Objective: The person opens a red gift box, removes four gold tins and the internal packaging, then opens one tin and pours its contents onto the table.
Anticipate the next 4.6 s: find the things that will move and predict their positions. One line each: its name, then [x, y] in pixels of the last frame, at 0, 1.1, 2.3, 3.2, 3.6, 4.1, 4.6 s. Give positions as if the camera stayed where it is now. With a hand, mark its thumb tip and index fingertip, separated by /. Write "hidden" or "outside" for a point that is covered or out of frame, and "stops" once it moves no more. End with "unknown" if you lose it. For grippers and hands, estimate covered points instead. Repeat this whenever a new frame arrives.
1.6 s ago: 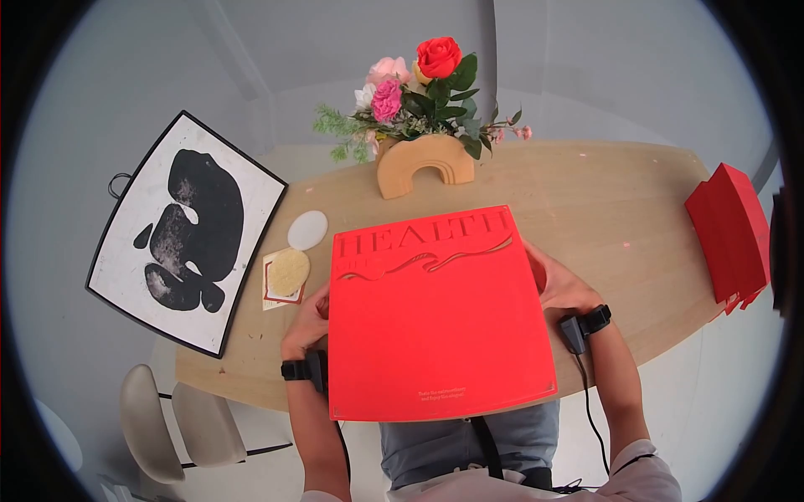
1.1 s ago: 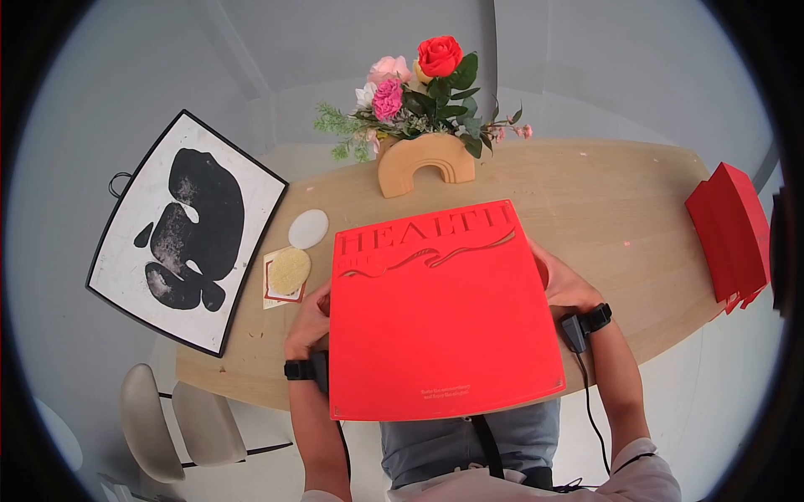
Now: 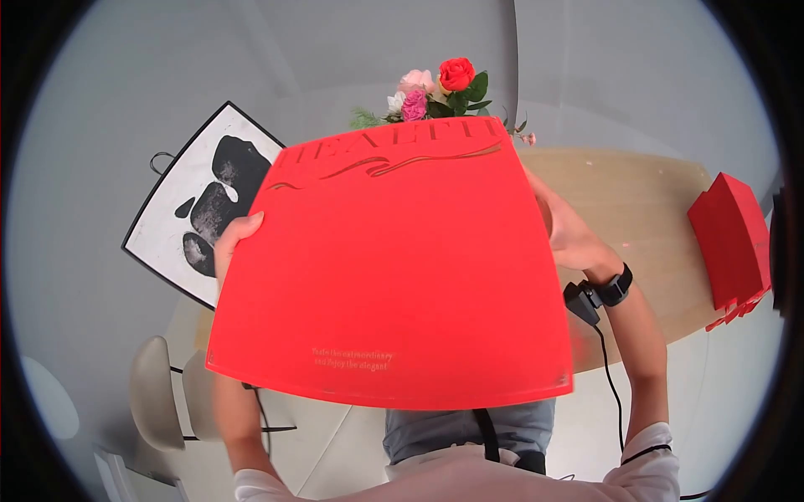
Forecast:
red gift box lid: [392, 264] [232, 234] [238, 229] stops
left hand: [247, 217]/[266, 220] [213, 262]/[190, 255] [221, 268]/[202, 280] [223, 269]/[199, 279] [224, 265]/[194, 275] [353, 242]/[359, 223] [372, 243]/[371, 221]
right hand: [515, 264]/[505, 153] [548, 278]/[543, 259] [568, 289]/[560, 281] [570, 289]/[561, 281] [554, 302]/[545, 287] [538, 327]/[526, 290] [525, 320]/[522, 266]

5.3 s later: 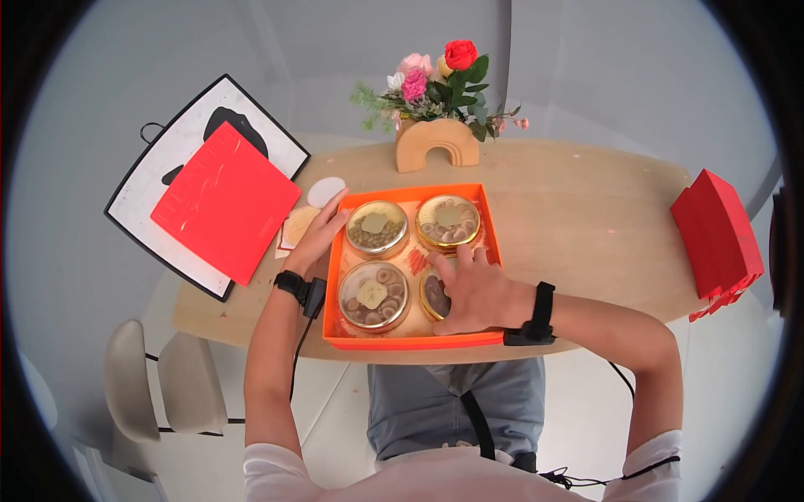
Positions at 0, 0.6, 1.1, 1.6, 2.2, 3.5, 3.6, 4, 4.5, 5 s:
orange gift box base: [416, 266] [406, 262] [381, 258] stops
gold tin of brown slices: [454, 292] [533, 234] [511, 196] [490, 196] [505, 200] [505, 208] [504, 208] [504, 212] [504, 217] [505, 210]
clear gold-rimmed tin lid: [454, 291] [545, 231] [518, 194] [493, 179] [506, 196] [506, 203] [505, 202] [504, 207] [516, 196] [566, 187]
brown dried slices: [436, 296] [478, 255] [517, 214] [492, 186] [510, 211] [509, 213] [511, 213] [508, 217] [507, 227] [510, 213]
left hand: [346, 209]/[347, 190] [334, 206]/[333, 187] [488, 160]/[508, 167] [465, 166]/[487, 175] [480, 183]/[483, 168] [509, 244]/[494, 163] [512, 242]/[493, 165] [507, 242]/[491, 171] stops
right hand: [441, 330]/[442, 257] [532, 244]/[531, 199] [520, 228]/[517, 157] [503, 210]/[498, 181] [508, 242]/[530, 173] [516, 220]/[510, 189] [507, 234]/[514, 186] [499, 242]/[518, 179] [531, 218]/[526, 176] [556, 188]/[581, 192]

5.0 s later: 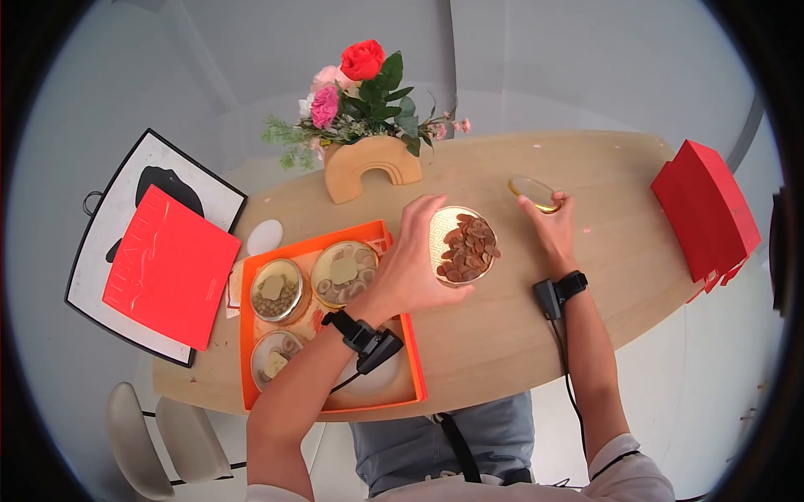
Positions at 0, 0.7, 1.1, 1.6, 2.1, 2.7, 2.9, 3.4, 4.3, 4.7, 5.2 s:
gold tin of brown slices: [461, 246] [456, 249] [447, 255] [447, 255] [448, 255] [443, 252] [445, 253] [446, 254] [443, 252] stops
brown dried slices: [467, 248] [465, 250] [457, 259] [458, 256] [476, 259] [480, 267] [482, 273] [481, 275] [483, 280] stops
left hand: [467, 287]/[440, 195] [465, 283]/[441, 203] [465, 289]/[437, 200] [462, 289]/[442, 204] [456, 283]/[447, 207] [448, 282]/[449, 210] [448, 282]/[454, 213] [445, 281]/[453, 217] [447, 279]/[448, 242] [444, 279]/[446, 241] [440, 278]/[443, 239]
right hand: [523, 199]/[553, 195] [512, 205]/[534, 185] [444, 262]/[448, 252] [441, 254]/[451, 258] [469, 210]/[478, 235] [466, 223]/[471, 221] [459, 232]/[463, 222] [464, 236]/[461, 223] [460, 241]/[459, 229] [471, 244]/[465, 240] [470, 254]/[465, 251]

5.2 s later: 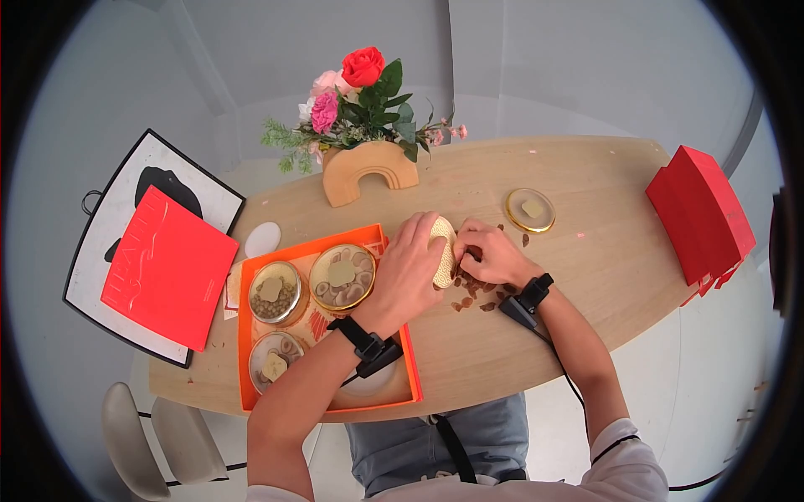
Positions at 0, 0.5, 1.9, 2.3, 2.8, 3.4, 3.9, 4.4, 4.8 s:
gold tin of brown slices: [436, 252] [431, 247] [445, 237] [436, 216] [418, 218] stops
brown dried slices: [476, 285] [477, 288] [480, 273] [480, 273] [480, 273] [480, 273] [479, 271] [483, 270] [472, 266]
left hand: [437, 281]/[441, 244] [433, 275]/[435, 241] [457, 272]/[432, 210] [447, 260]/[431, 218] [435, 266]/[430, 235] [394, 257]/[378, 220] [379, 298]/[361, 256] [374, 298]/[355, 245] [373, 300]/[357, 244]
right hand: [467, 258]/[462, 255] [464, 263]/[458, 257] [462, 220]/[452, 228] [452, 202]/[455, 222] [457, 208]/[461, 212] [525, 331]/[532, 259] [487, 306]/[492, 235] [496, 306]/[499, 238] [472, 289]/[471, 227]

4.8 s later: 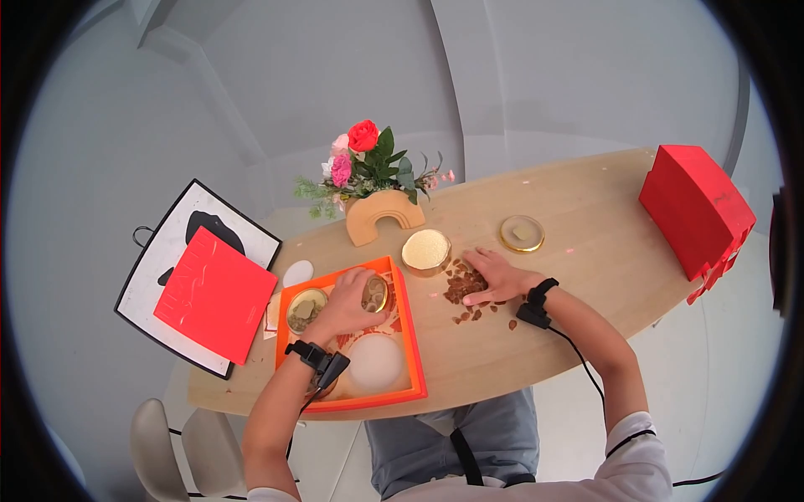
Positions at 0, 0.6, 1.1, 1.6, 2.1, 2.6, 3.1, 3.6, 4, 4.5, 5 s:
brown dried slices: [467, 286] [472, 310] [459, 307] [464, 309] [474, 308] stops
right hand: [466, 304]/[466, 254] [471, 339]/[461, 295] [444, 326]/[444, 291] [453, 326]/[449, 300] [480, 299]/[480, 278] [517, 284]/[517, 272] [525, 270]/[518, 267] [520, 263]/[514, 261] [512, 264]/[506, 271] [518, 289]/[512, 297] [503, 311]/[495, 321]

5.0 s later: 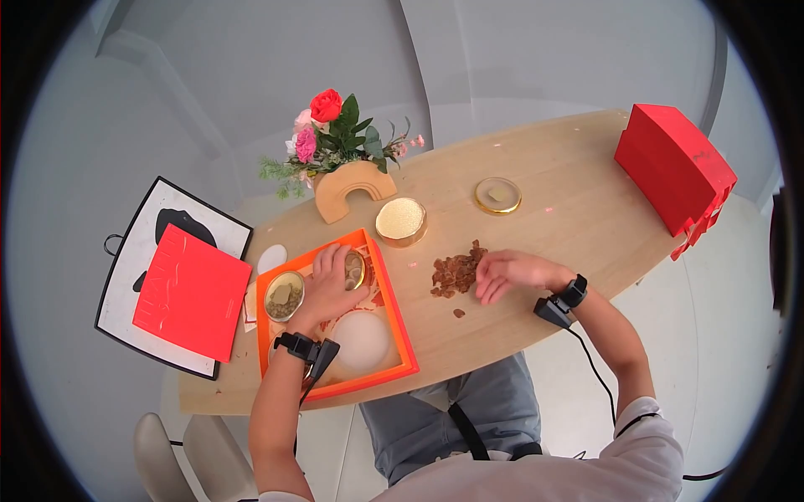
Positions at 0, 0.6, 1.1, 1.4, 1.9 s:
gold tin of pale slices: [340, 269] [342, 273] [370, 236] [445, 219] [447, 226]
left hand: [362, 290]/[343, 247] [358, 305]/[344, 249] [388, 270]/[367, 206] [462, 248]/[435, 195] [461, 249]/[432, 206]
right hand: [487, 275]/[480, 285] [466, 269]/[454, 275] [453, 212]/[445, 222] [471, 203]/[449, 203] [465, 233]/[445, 212]

